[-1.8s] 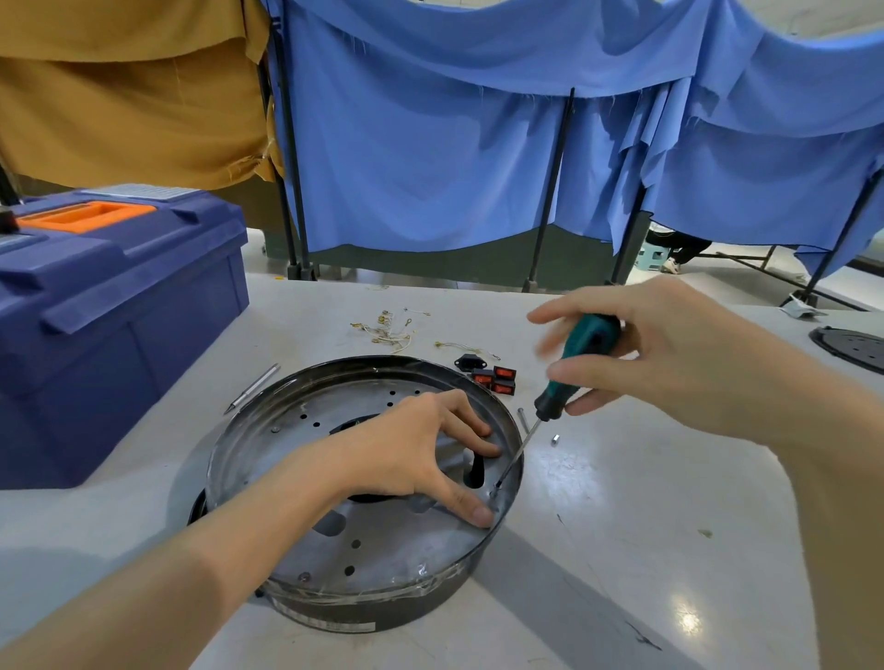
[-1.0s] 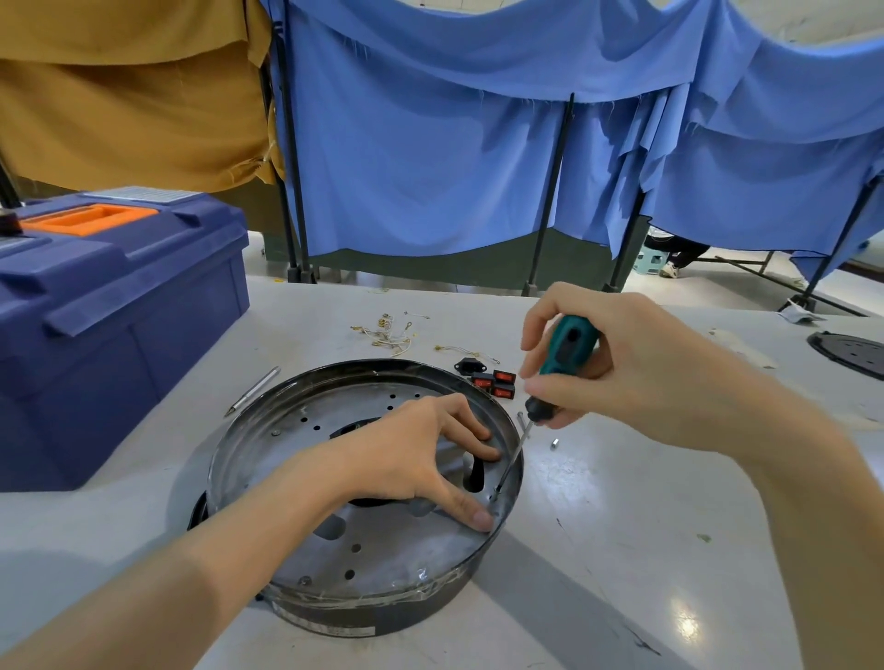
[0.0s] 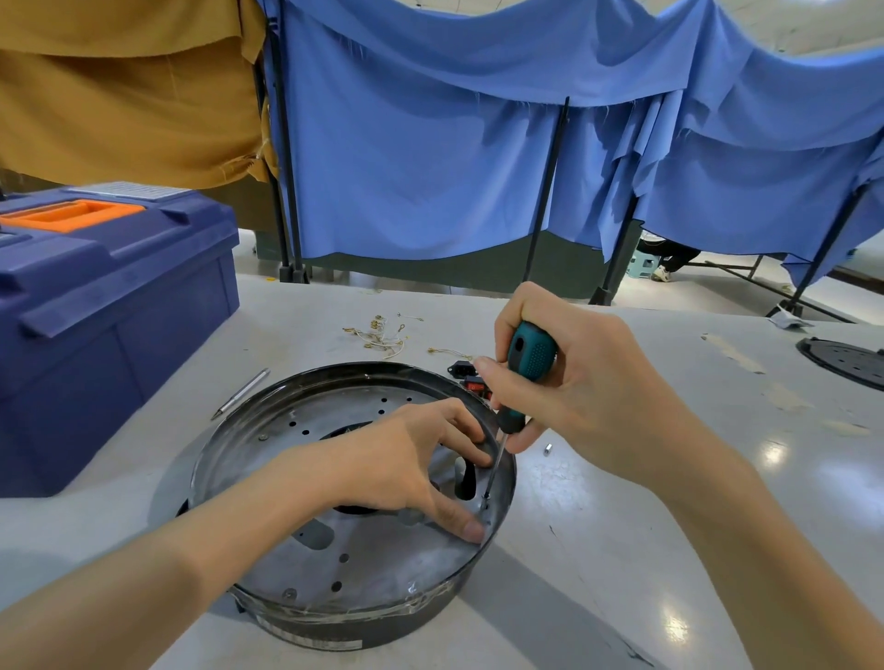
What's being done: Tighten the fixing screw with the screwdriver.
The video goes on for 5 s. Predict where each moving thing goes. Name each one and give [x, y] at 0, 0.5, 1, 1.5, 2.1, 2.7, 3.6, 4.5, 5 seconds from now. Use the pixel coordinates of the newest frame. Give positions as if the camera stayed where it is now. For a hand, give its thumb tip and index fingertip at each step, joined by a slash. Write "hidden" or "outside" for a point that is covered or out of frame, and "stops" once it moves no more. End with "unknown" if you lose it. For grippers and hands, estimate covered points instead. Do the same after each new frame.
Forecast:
teal-handled screwdriver: [514, 412] [520, 408] [507, 405] [515, 402] [508, 409] [513, 410] [505, 416] [500, 410] [496, 405]
left hand: [488, 532]/[499, 465] [531, 441]/[535, 406] [523, 420]/[534, 402] [540, 426]/[552, 394] [515, 433]/[534, 414] [530, 438]/[542, 409] [483, 540]/[494, 482] [514, 450]/[514, 452] [515, 457]/[509, 446]
right hand: [479, 364]/[508, 358] [453, 357]/[535, 358] [471, 345]/[510, 329] [465, 334]/[540, 345] [474, 347]/[479, 332] [477, 342]/[529, 344] [479, 354]/[450, 322] [446, 319]/[493, 348] [500, 222]/[493, 318]

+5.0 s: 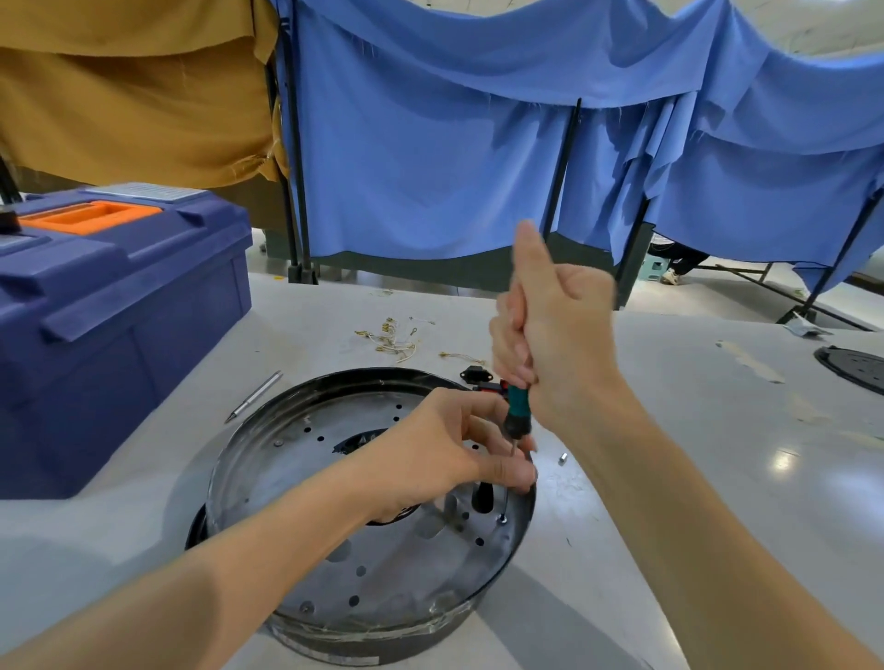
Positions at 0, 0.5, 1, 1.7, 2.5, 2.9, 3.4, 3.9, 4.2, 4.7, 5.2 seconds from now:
teal-handled screwdriver: [518, 417] [530, 421] [533, 409] [533, 422] [534, 425] [533, 420] [524, 420] [542, 432] [530, 418] [534, 416] [525, 420]
left hand: [536, 470]/[529, 458] [527, 466]/[525, 466] [538, 420]/[549, 445] [536, 425]/[555, 441] [519, 416]/[539, 459] [518, 466]/[548, 429] [531, 431]/[540, 441] [527, 441]/[551, 420] [530, 421]/[551, 422] [546, 433]/[563, 426] [538, 442]/[556, 432]
right hand: [525, 230]/[518, 329] [541, 370]/[487, 334] [500, 328]/[538, 357] [570, 260]/[534, 375] [517, 254]/[504, 348] [531, 285]/[554, 331] [485, 273]/[549, 358] [621, 280]/[566, 374] [528, 274]/[514, 351] [566, 268]/[541, 362] [546, 265]/[535, 369]

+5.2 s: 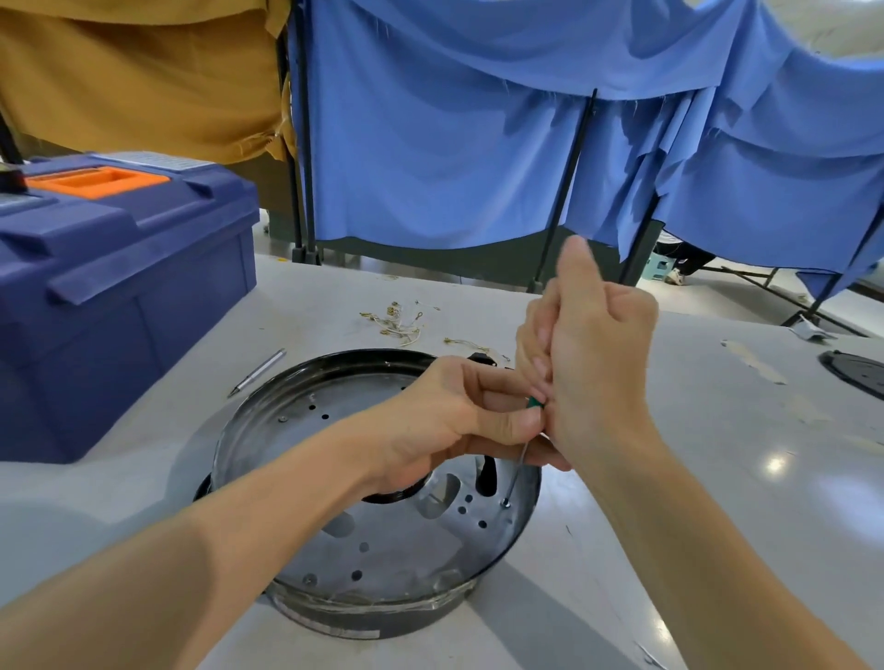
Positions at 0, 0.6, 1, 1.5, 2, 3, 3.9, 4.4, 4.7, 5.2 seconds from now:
left hand: [547, 426]/[564, 417] [546, 448]/[561, 416] [549, 422]/[568, 431] [538, 419]/[556, 428] [547, 435]/[569, 428] [536, 416]/[558, 427] [540, 426]/[565, 409] [536, 414]/[557, 419] [552, 436]/[574, 433] [538, 427]/[558, 414]
right hand: [564, 247]/[549, 351] [575, 243]/[541, 350] [506, 241]/[569, 342] [519, 236]/[552, 340] [568, 257]/[551, 359] [497, 261]/[559, 344] [560, 243]/[557, 340] [471, 265]/[549, 344] [592, 265]/[552, 364] [545, 254]/[543, 345]

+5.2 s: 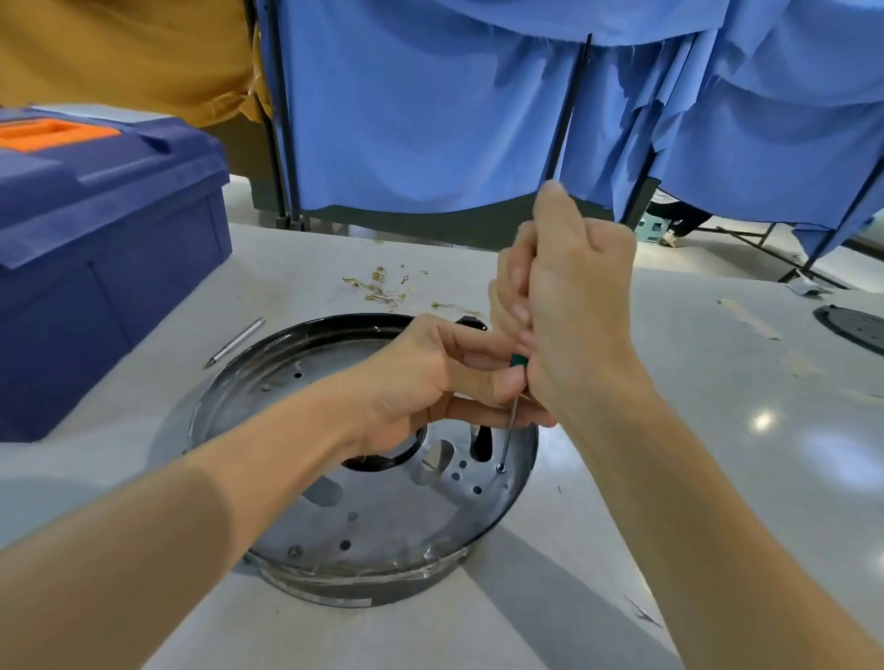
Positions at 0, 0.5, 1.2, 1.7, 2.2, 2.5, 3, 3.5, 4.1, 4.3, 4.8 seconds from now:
teal-handled screwdriver: [519, 363] [519, 371] [535, 357] [522, 354] [513, 367] [541, 358] [532, 387] [533, 372] [688, 324] [654, 364] [601, 427]
left hand: [526, 386]/[547, 372] [523, 373]/[548, 378] [528, 377]/[549, 379] [538, 368]/[550, 385] [526, 393]/[547, 383] [546, 371]/[559, 394] [545, 380]/[565, 384] [531, 369]/[555, 375] [491, 363]/[505, 339] [455, 336]/[465, 295] [398, 325]/[393, 296]
right hand: [533, 197]/[530, 296] [495, 203]/[534, 291] [538, 155]/[517, 277] [524, 182]/[530, 285] [518, 206]/[519, 299] [515, 184]/[558, 288] [564, 208]/[548, 308] [538, 227]/[555, 292] [662, 151]/[653, 230] [504, 356]/[523, 373] [518, 394]/[521, 370]

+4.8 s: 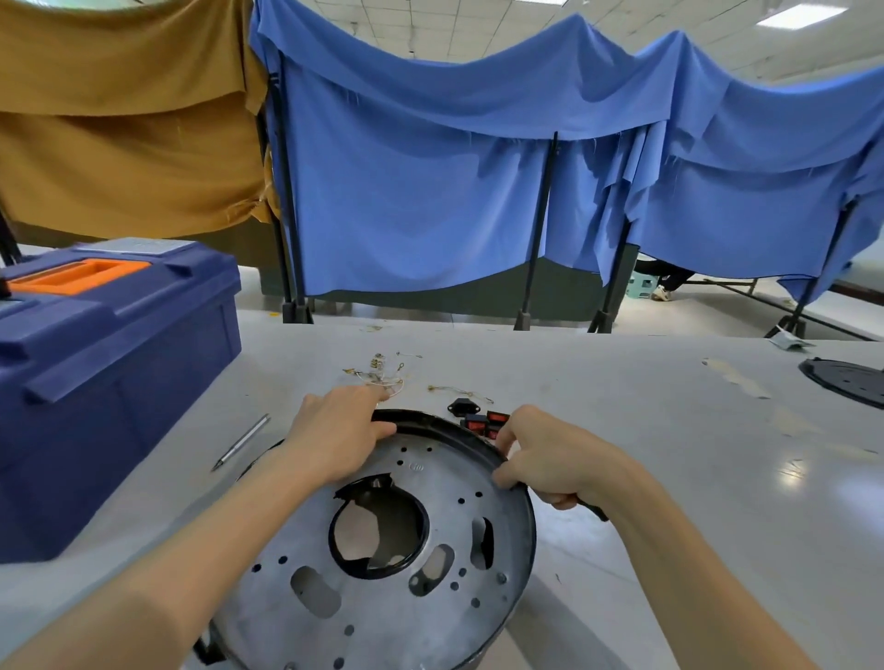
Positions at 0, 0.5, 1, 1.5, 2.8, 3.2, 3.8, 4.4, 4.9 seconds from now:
teal-handled screwdriver: [591, 507] [584, 494] [577, 479] [569, 463] [577, 482] stops
round black housing with perforated metal plate: [373, 547] [393, 576] [400, 586] stops
short metal pin: [519, 466] [519, 466] [512, 464] hidden [469, 483] [470, 487] [472, 489] [475, 491] hidden
left hand: [392, 417]/[388, 388] [409, 443]/[405, 444] [422, 445]/[420, 450] [458, 422]/[463, 415] [404, 503]/[444, 477] [418, 501]/[443, 481] [475, 495]/[453, 472] [467, 502]/[465, 501] [461, 512]/[464, 507]
right hand: [508, 479]/[511, 453] [561, 449]/[562, 455] [529, 471]/[539, 461] [473, 421]/[481, 431] [487, 457]/[482, 461] stops

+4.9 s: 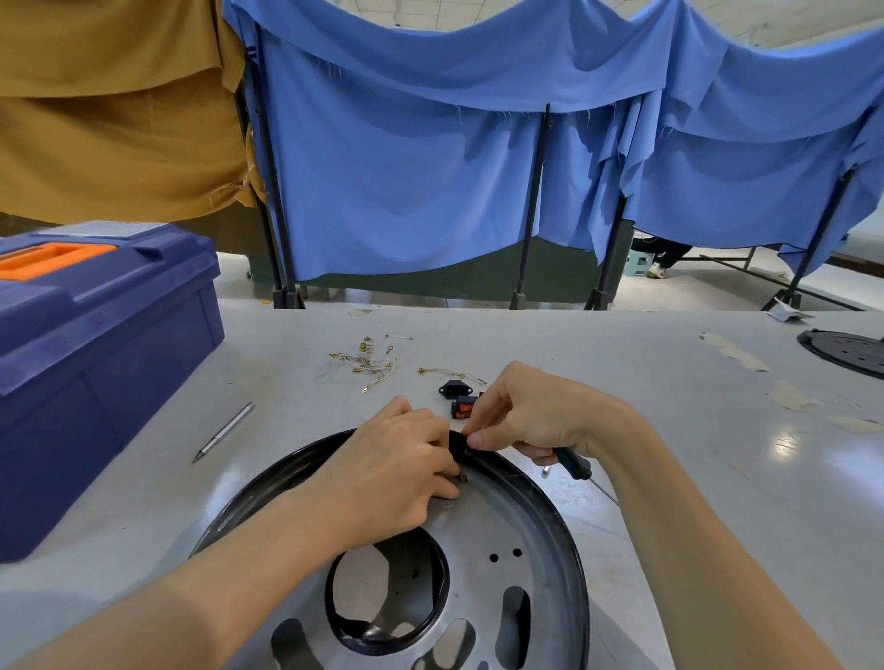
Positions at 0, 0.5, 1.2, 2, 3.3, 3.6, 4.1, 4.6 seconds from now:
teal-handled screwdriver: [573, 463] [570, 462] [588, 466] [607, 470] [623, 470] [618, 471] [613, 491] [599, 494]
round black housing with perforated metal plate: [387, 582] [385, 576] [358, 542] [351, 533] [385, 480] stops
left hand: [451, 497]/[454, 492] [442, 452]/[458, 444] [472, 503]/[473, 450] [457, 492]/[468, 467] [503, 559]/[502, 475] [497, 531]/[481, 492] [477, 592]/[457, 539] [436, 564]/[468, 526]
right hand: [475, 442]/[473, 444] [482, 441]/[474, 440] [554, 449]/[547, 442] [530, 447]/[528, 451] [534, 429]/[531, 438] [533, 438]/[532, 444] [549, 466]/[536, 477] [554, 486]/[552, 490]

